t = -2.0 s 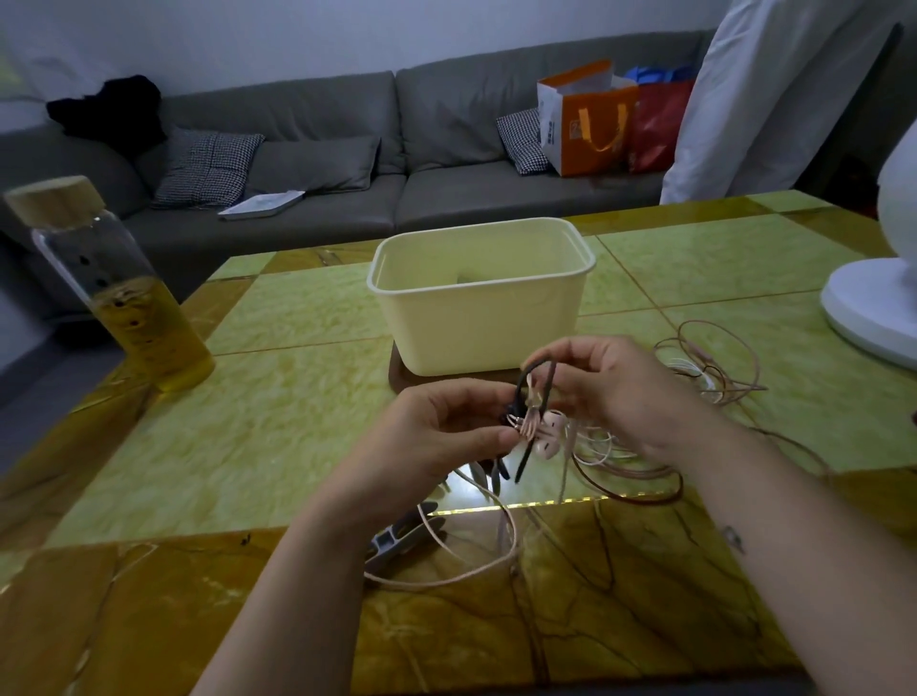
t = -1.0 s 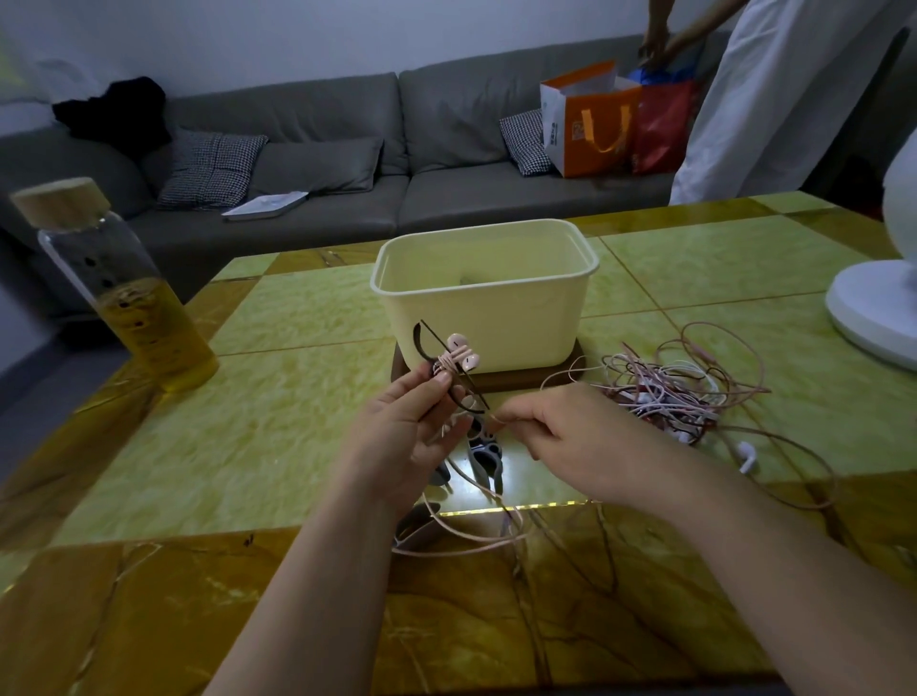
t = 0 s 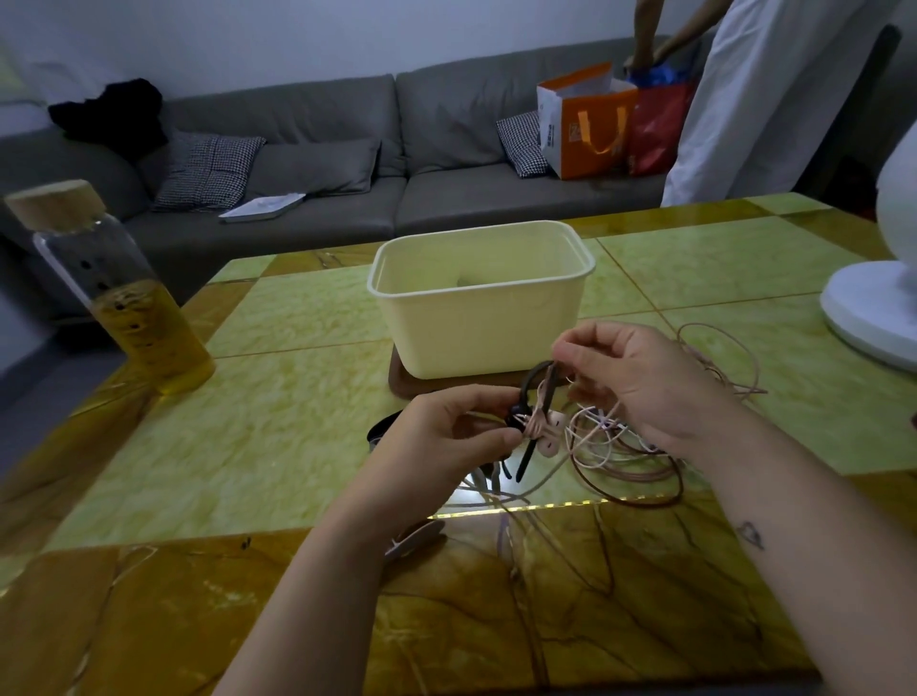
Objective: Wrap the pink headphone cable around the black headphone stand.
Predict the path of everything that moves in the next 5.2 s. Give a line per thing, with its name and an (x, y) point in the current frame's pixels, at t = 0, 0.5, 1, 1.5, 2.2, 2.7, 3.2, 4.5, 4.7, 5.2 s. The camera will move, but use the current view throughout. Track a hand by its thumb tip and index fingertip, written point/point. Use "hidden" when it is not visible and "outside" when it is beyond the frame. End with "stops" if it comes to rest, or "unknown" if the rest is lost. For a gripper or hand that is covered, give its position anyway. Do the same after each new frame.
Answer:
black headphone stand (cable winder): (529, 416) (466, 364) (457, 371) (467, 378) (514, 422) (533, 420) (440, 358) (464, 354) (444, 364) (532, 429)
pink wired earphones: (542, 428) (476, 356) (465, 360) (481, 382) (528, 430) (547, 429) (449, 345) (472, 345) (453, 351) (547, 441)
left hand: (520, 430)/(533, 395) (466, 385)/(474, 351) (456, 385)/(462, 363) (469, 392)/(462, 363) (505, 443)/(509, 401) (516, 449)/(527, 399) (454, 373)/(452, 349) (467, 382)/(474, 341) (452, 382)/(454, 351) (516, 449)/(531, 408)
right hand: (555, 355)/(550, 354) (487, 384)/(479, 406) (488, 421)/(456, 416) (485, 415)/(480, 426) (535, 383)/(549, 370) (548, 359)/(538, 355) (481, 417)/(459, 413) (487, 384)/(476, 399) (484, 423)/(452, 416) (550, 369)/(576, 374)

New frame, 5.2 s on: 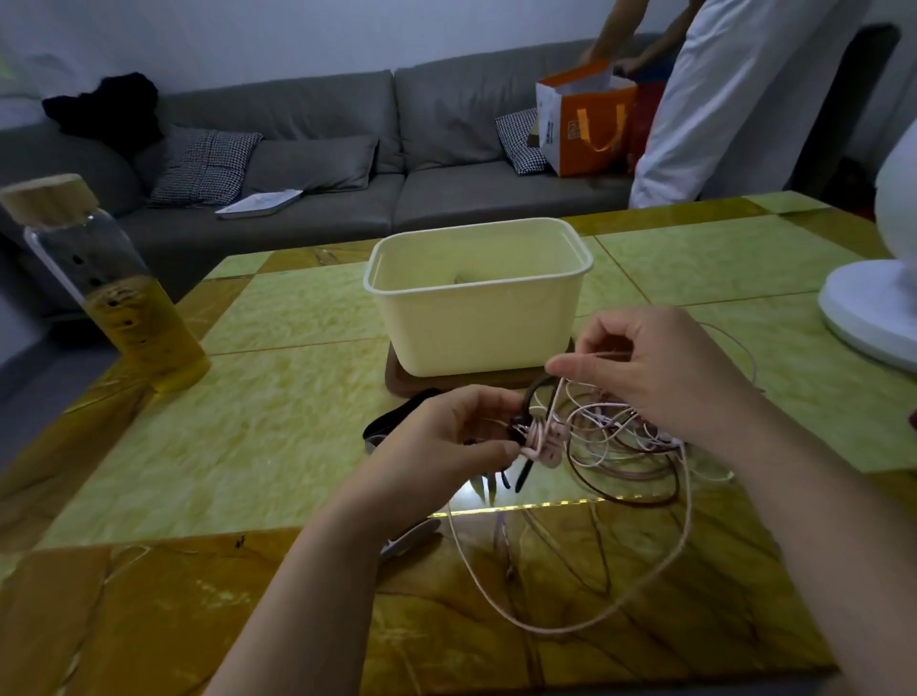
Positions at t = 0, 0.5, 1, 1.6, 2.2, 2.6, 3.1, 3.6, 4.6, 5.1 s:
black headphone stand (cable winder): (529, 428) (469, 358) (491, 390) (517, 386) (462, 374) (482, 382) (518, 434) (517, 432) (493, 398) (519, 445)
pink wired earphones: (545, 439) (477, 347) (506, 397) (525, 389) (473, 368) (495, 383) (532, 443) (531, 439) (505, 401) (534, 455)
left hand: (513, 447)/(528, 406) (478, 382)/(490, 345) (484, 412)/(487, 375) (517, 416)/(523, 373) (462, 387)/(456, 361) (485, 401)/(481, 370) (509, 449)/(523, 413) (496, 452)/(516, 410) (490, 410)/(486, 380) (506, 459)/(524, 421)
right hand: (548, 367)/(574, 372) (486, 361)/(487, 418) (511, 396)/(516, 406) (500, 381)/(508, 402) (488, 421)/(478, 430) (509, 385)/(506, 390) (532, 374)/(554, 379) (519, 381)/(534, 399) (511, 387)/(532, 401) (533, 368)/(563, 388)

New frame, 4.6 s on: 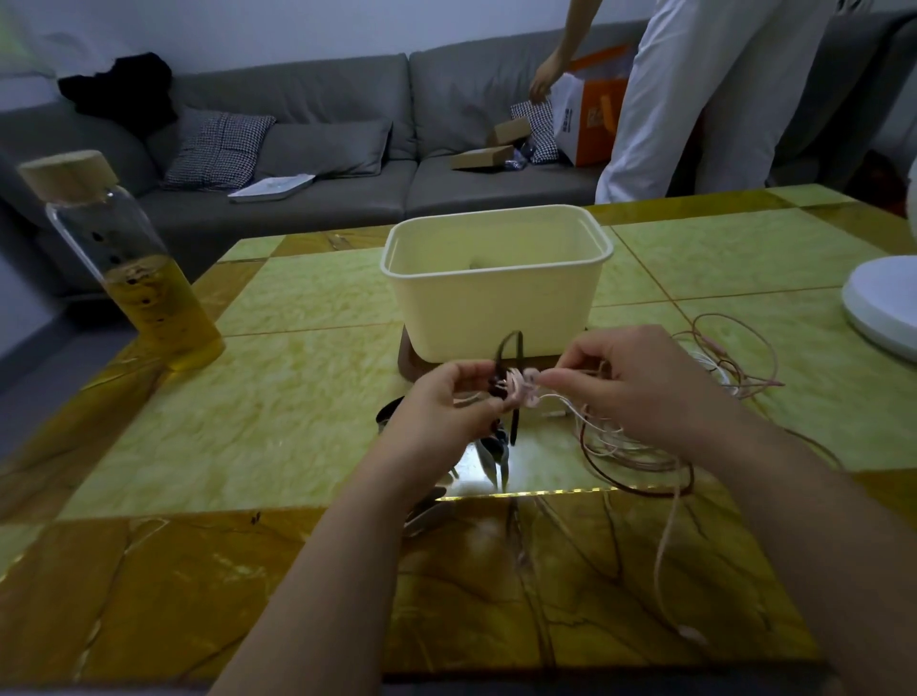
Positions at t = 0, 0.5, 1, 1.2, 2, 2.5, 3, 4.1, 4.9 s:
black headphone stand (cable winder): (509, 385) (534, 431) (520, 373) (492, 351) (526, 402) (563, 403) (478, 350) (542, 394) (523, 418)
pink wired earphones: (521, 387) (550, 441) (530, 372) (498, 339) (541, 409) (578, 412) (487, 339) (554, 416) (536, 429)
left hand: (506, 396)/(503, 366) (521, 445)/(540, 408) (510, 396)/(524, 355) (499, 373)/(522, 339) (517, 413)/(524, 377) (548, 426)/(569, 387) (487, 364)/(490, 331) (535, 421)/(551, 384) (521, 412)/(519, 358)
right hand: (530, 373)/(549, 388) (552, 354)/(582, 375) (518, 354)/(507, 395) (510, 360)/(519, 406) (550, 372)/(568, 381) (550, 338)/(550, 374) (503, 392)/(477, 400) (569, 352)/(573, 349) (523, 380)/(523, 371)

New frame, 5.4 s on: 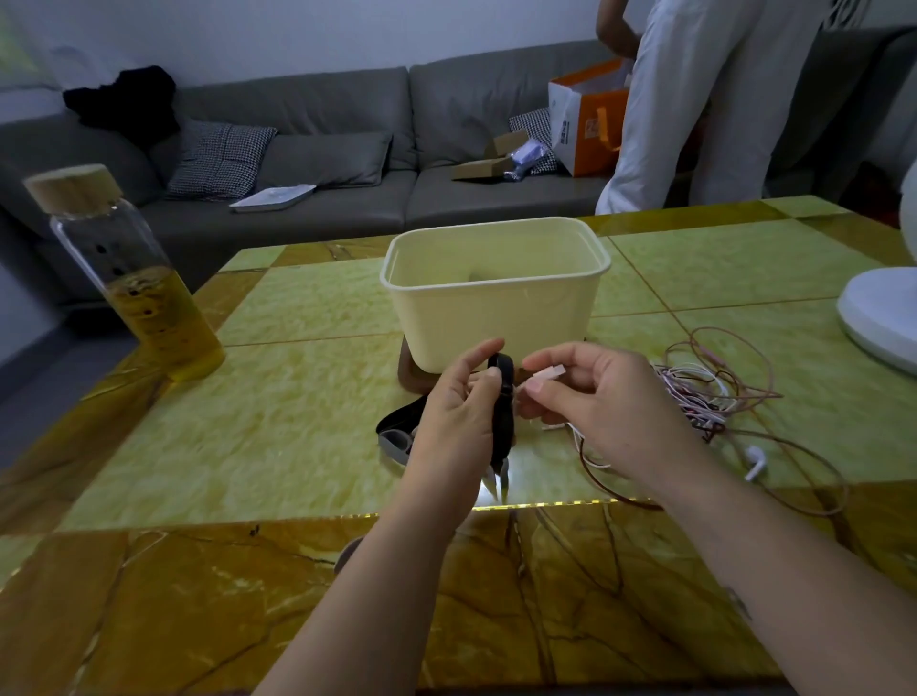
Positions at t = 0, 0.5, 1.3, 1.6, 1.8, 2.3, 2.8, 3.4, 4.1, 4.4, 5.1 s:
black headphone stand (cable winder): (502, 406) (517, 401) (512, 412) (516, 424) (524, 426) (523, 429) (504, 416) (506, 425) (506, 423) (507, 421) (500, 435)
pink wired earphones: (536, 390) (506, 399) (506, 396) (509, 405) (514, 406) (509, 413) (495, 404) (506, 409) (502, 407) (501, 407) (495, 422)
left hand: (496, 367)/(512, 337) (542, 417)/(534, 379) (529, 417)/(536, 383) (532, 426)/(537, 407) (538, 431)/(546, 414) (552, 441)/(549, 424) (534, 422)/(530, 410) (545, 424)/(527, 399) (527, 420)/(513, 394) (526, 415)/(507, 387) (514, 429)/(507, 417)
right hand: (524, 382)/(518, 370) (523, 387)/(516, 363) (520, 399)/(507, 384) (516, 403)/(505, 396) (515, 401)/(508, 393) (494, 406)/(522, 403) (497, 397)/(494, 394) (516, 410)/(533, 413) (511, 404)/(513, 415) (514, 402)/(518, 417) (507, 415)/(509, 426)

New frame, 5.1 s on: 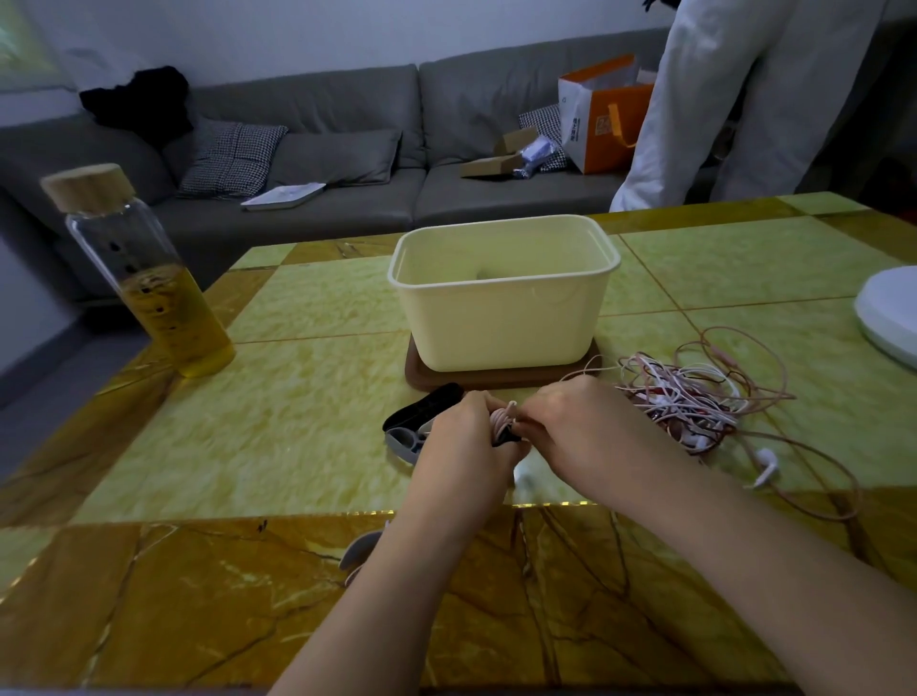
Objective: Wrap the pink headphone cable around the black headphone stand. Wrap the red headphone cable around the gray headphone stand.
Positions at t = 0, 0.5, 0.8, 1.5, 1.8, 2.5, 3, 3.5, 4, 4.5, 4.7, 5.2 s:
black headphone stand (cable winder): (506, 433) (508, 431) (503, 428) (494, 397) (514, 255) hidden hidden hidden hidden hidden hidden hidden
pink wired earphones: (502, 420) (504, 416) (501, 415) (491, 386) (518, 257) hidden hidden hidden hidden hidden hidden hidden
tangled bunch of red, white and pink earphones: (686, 402) (686, 402) (686, 402) (686, 402) (686, 402) (686, 402) (731, 426) (704, 427) (700, 406) (700, 409) (711, 409) (710, 402)
left hand: (520, 428)/(513, 416) (510, 424)/(503, 401) (510, 421)/(506, 399) (509, 401)/(497, 369) (452, 367)/(450, 351) (499, 399)/(508, 382) (627, 446)/(633, 420) (610, 409)/(613, 427) (481, 332)/(510, 325) (450, 336)/(469, 329) (455, 340)/(472, 325) (431, 349)/(428, 315)
right hand: (513, 414)/(515, 425) (514, 424)/(534, 446) (505, 414)/(522, 436) (511, 408)/(503, 385) (526, 268)/(532, 250) (638, 380)/(624, 369) (716, 394)/(681, 369) (650, 412)/(651, 392) (656, 384)/(661, 348) (700, 398)/(692, 380) (701, 368)/(689, 364) (636, 427)/(632, 429)

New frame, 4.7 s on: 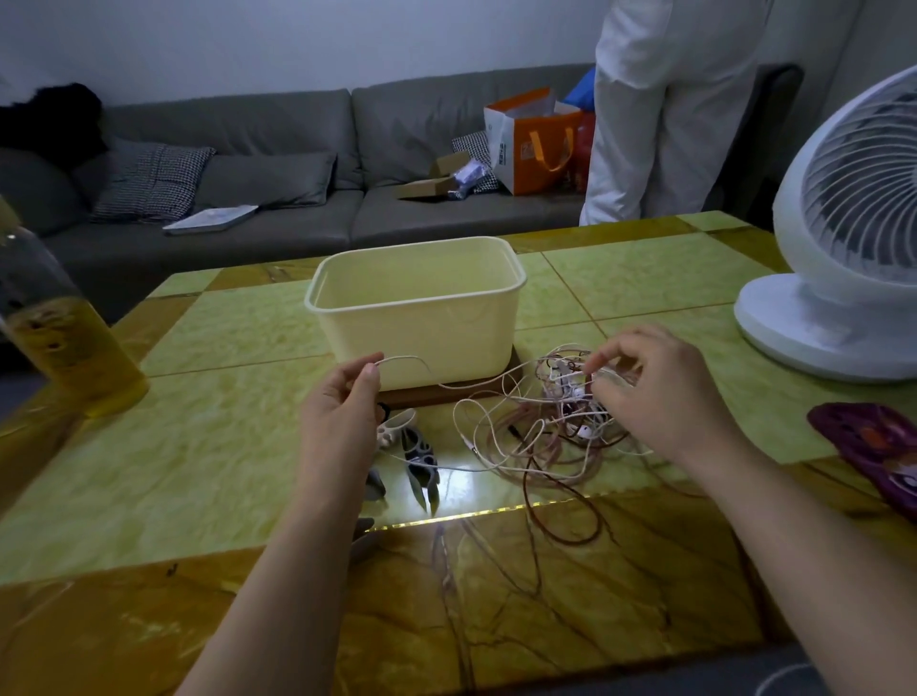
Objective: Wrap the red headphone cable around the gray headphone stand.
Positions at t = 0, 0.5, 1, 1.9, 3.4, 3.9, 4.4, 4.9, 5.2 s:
tangled bunch of red, white and pink earphones: (556, 412) (565, 405) (575, 393) (547, 428) (561, 376) (557, 408) (506, 365) (529, 316) (555, 313)
left hand: (367, 361)/(384, 345) (343, 371)/(337, 339) (277, 299)/(256, 267) (360, 178)/(385, 188) (474, 422)/(502, 317) (552, 358)/(531, 336) (457, 305)/(464, 299) (494, 257)/(507, 249) (521, 262)/(532, 243)
right hand: (592, 374)/(581, 371) (545, 433)/(541, 435) (637, 218)/(632, 226) (576, 233)/(574, 237) (564, 169)/(524, 209) (515, 260)/(498, 267) (577, 330)/(552, 287) (541, 271)/(543, 250) (601, 230)/(588, 241)

